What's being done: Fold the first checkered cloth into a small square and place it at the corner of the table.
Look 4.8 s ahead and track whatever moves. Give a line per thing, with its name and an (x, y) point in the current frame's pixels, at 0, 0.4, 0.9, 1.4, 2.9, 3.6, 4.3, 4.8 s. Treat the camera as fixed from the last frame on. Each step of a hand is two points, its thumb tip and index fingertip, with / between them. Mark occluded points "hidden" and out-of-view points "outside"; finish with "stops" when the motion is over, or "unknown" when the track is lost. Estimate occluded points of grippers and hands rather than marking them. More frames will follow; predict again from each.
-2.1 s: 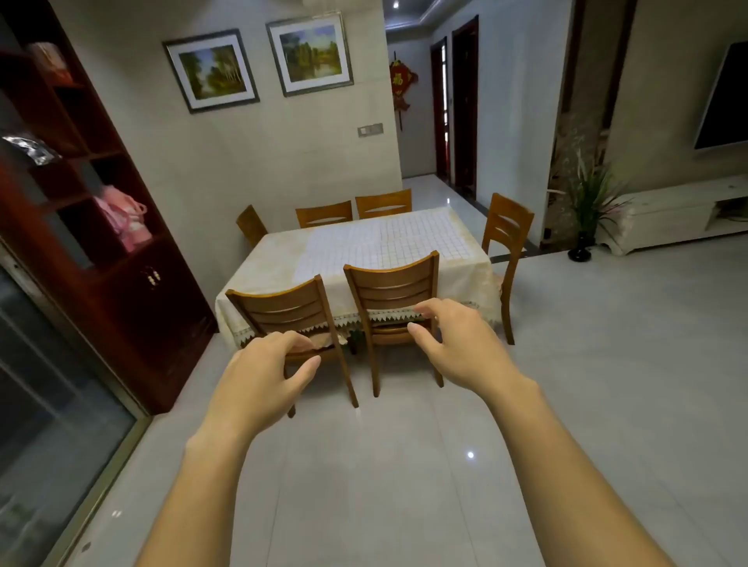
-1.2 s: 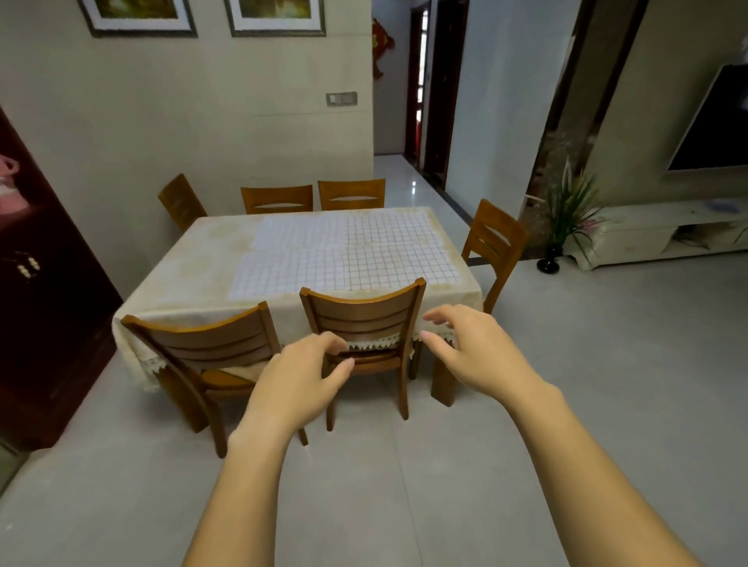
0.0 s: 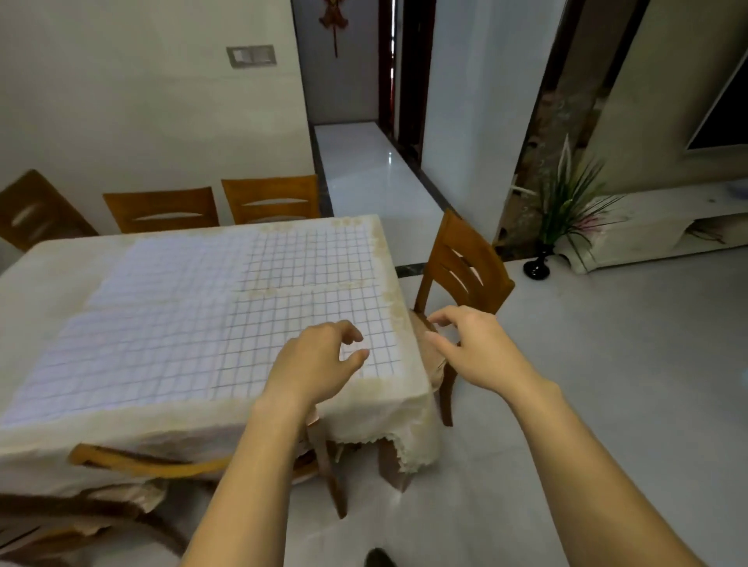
left hand: (366, 343)/(362, 331) (438, 232)/(431, 228) (494, 195)/(481, 195) (460, 186)/(448, 188) (388, 181)/(375, 189) (365, 248)/(353, 260) (342, 242)/(327, 258) (333, 251)/(329, 266)
right hand: (425, 336)/(426, 317) (480, 237)/(478, 227) (520, 204)/(513, 198) (487, 171)/(481, 172) (386, 159)/(377, 160) (359, 244)/(333, 236) (334, 232)/(306, 228) (336, 241)/(303, 238)

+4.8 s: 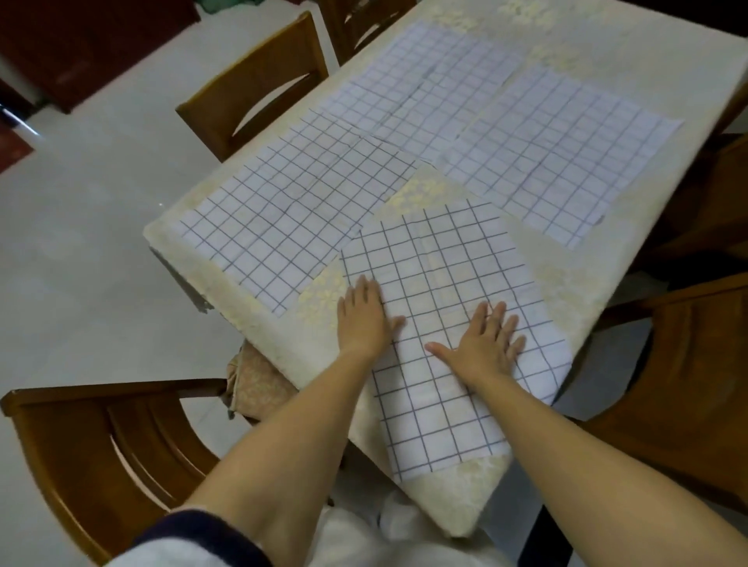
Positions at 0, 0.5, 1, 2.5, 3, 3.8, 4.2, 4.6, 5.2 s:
white checkered cloth: (445, 326) (454, 327) (450, 331) (418, 262) (416, 259) (440, 295) (441, 296) (439, 294) (408, 283)
left hand: (401, 314)/(368, 279) (406, 283)/(383, 271) (361, 254)/(340, 255) (421, 230)/(416, 205) (401, 226)/(391, 199) (447, 284)/(448, 251) (448, 283)/(451, 251) (445, 281)/(449, 251) (390, 219)/(391, 203)
right hand: (423, 341)/(488, 305) (425, 344)/(486, 304) (414, 348)/(461, 293) (427, 234)/(446, 212) (471, 244)/(500, 220) (469, 311)/(497, 284) (538, 315)/(591, 320) (563, 295)/(561, 317) (432, 225)/(440, 238)

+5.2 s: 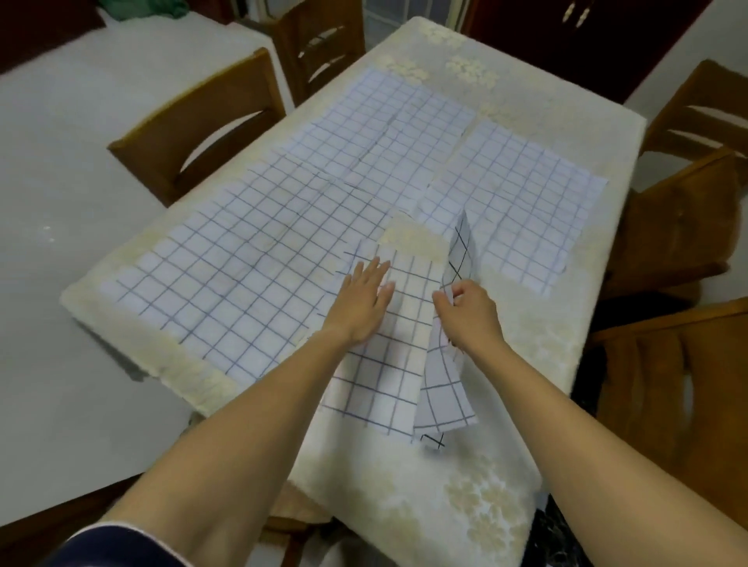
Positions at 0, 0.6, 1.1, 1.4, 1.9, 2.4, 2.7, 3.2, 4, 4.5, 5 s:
white checkered cloth: (403, 343) (375, 339) (370, 337) (371, 335) (374, 332) (379, 330) (378, 329) (385, 328) (403, 351) (444, 391) (436, 377)
left hand: (390, 282)/(385, 261) (323, 299)/(315, 273) (328, 316)/(325, 280) (327, 318)/(330, 285) (329, 320)/(332, 287) (435, 374)/(429, 328) (443, 388)/(440, 336) (449, 393)/(443, 335) (435, 361)/(458, 353) (432, 312)/(425, 312) (427, 313)/(428, 289)
right hand: (440, 291)/(446, 302) (352, 294)/(363, 283) (339, 336)/(350, 293) (389, 301)/(397, 274) (429, 308)/(441, 278) (438, 318)/(440, 291) (450, 293)/(453, 267) (443, 322)/(467, 292) (442, 403)/(456, 408) (535, 362)/(534, 359) (473, 329)/(482, 305)

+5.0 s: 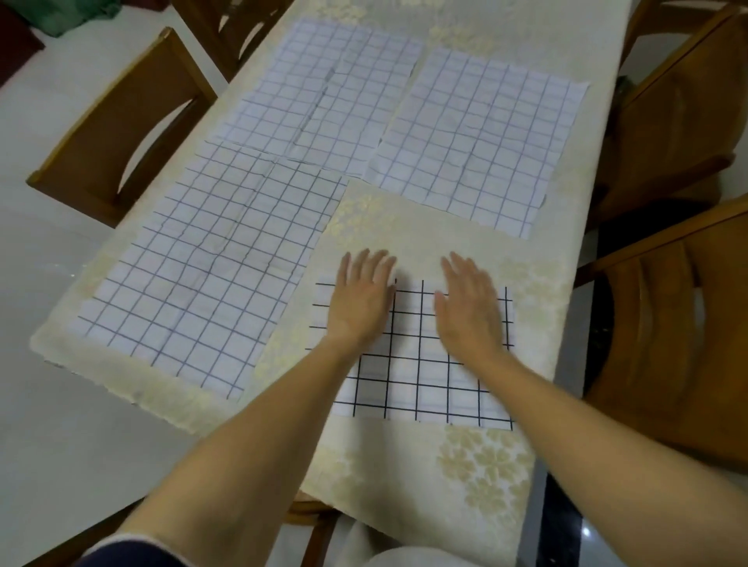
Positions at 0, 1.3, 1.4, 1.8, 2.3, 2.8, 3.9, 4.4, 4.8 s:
white checkered cloth: (411, 350) (424, 348) (423, 348) (425, 349) (424, 347) (402, 346) (360, 338) stops
left hand: (390, 284)/(387, 258) (406, 353)/(395, 297) (406, 354)/(396, 297) (411, 367)/(405, 294) (406, 383)/(408, 288) (404, 371)/(399, 274) (309, 308)/(309, 293) (328, 320)/(318, 293) (412, 353)/(402, 314)
right hand: (441, 292)/(448, 263) (473, 331)/(532, 320) (481, 328)/(543, 327) (495, 340)/(521, 350) (500, 342)/(513, 348) (456, 309)/(468, 327) (362, 355)/(367, 310) (378, 321)/(379, 299) (412, 309)/(405, 288)

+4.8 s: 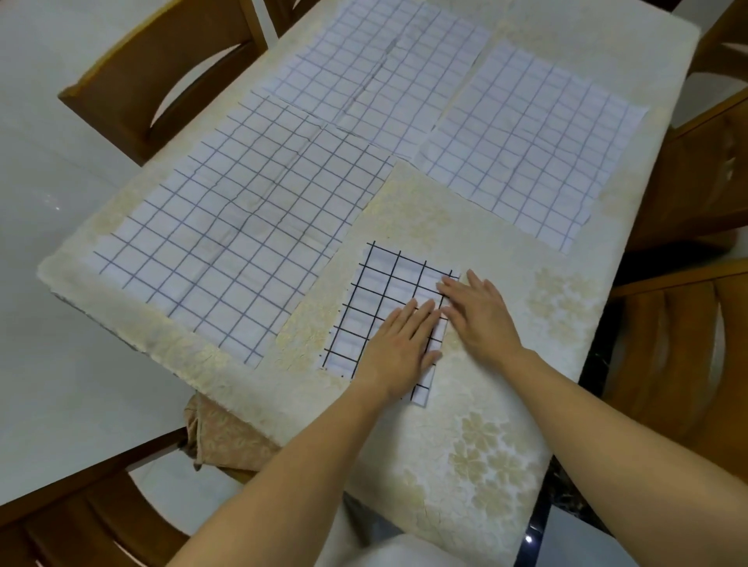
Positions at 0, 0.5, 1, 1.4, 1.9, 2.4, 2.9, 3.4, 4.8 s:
white checkered cloth: (392, 323) (391, 321) (392, 322) (390, 324) (394, 324) (428, 394) (447, 367) (444, 363) (449, 367)
left hand: (441, 348)/(434, 307) (454, 403)/(434, 305) (417, 287)/(416, 249) (404, 312)/(389, 240) (415, 355)/(442, 291) (446, 334)/(444, 325) (422, 307)/(409, 306) (435, 345)/(434, 311) (438, 353)/(428, 310)
right hand: (445, 304)/(440, 281) (436, 329)/(452, 264) (400, 322)/(422, 265) (415, 350)/(452, 272) (422, 343)/(436, 355) (460, 367)/(473, 362) (498, 321)/(500, 321) (442, 348)/(452, 318) (461, 352)/(506, 324)

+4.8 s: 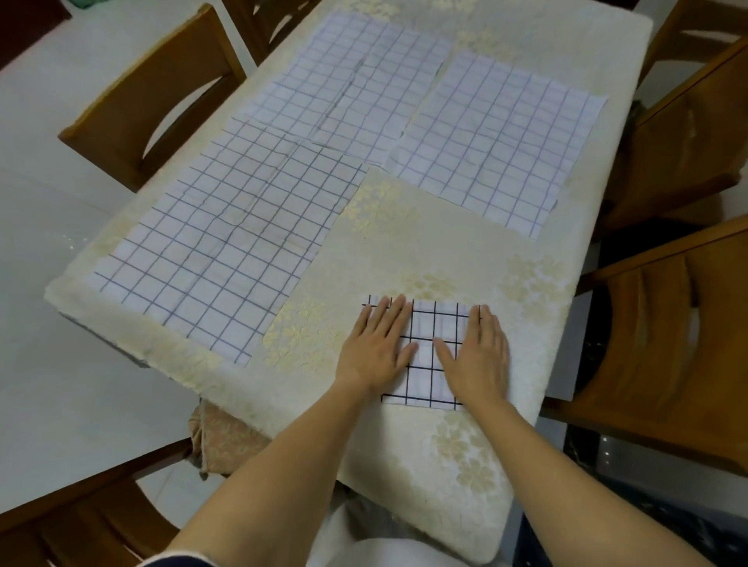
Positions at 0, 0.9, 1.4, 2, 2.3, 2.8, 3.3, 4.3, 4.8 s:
white checkered cloth: (428, 353) (432, 353) (431, 354) (430, 353) (423, 348) (427, 347) (431, 350) (401, 351) (392, 353)
left hand: (415, 340)/(404, 301) (431, 360)/(416, 304) (431, 366)/(416, 304) (414, 397)/(410, 298) (419, 396)/(408, 294) (418, 363)/(422, 304) (419, 396)/(422, 299) (405, 340)/(387, 284) (374, 340)/(366, 334)
right hand: (438, 338)/(480, 309) (469, 349)/(475, 361) (484, 352)/(490, 367) (481, 349)/(486, 344) (451, 347)/(442, 354) (480, 340)/(478, 341) (481, 346)/(488, 364) (425, 339)/(429, 307) (422, 339)/(416, 317)

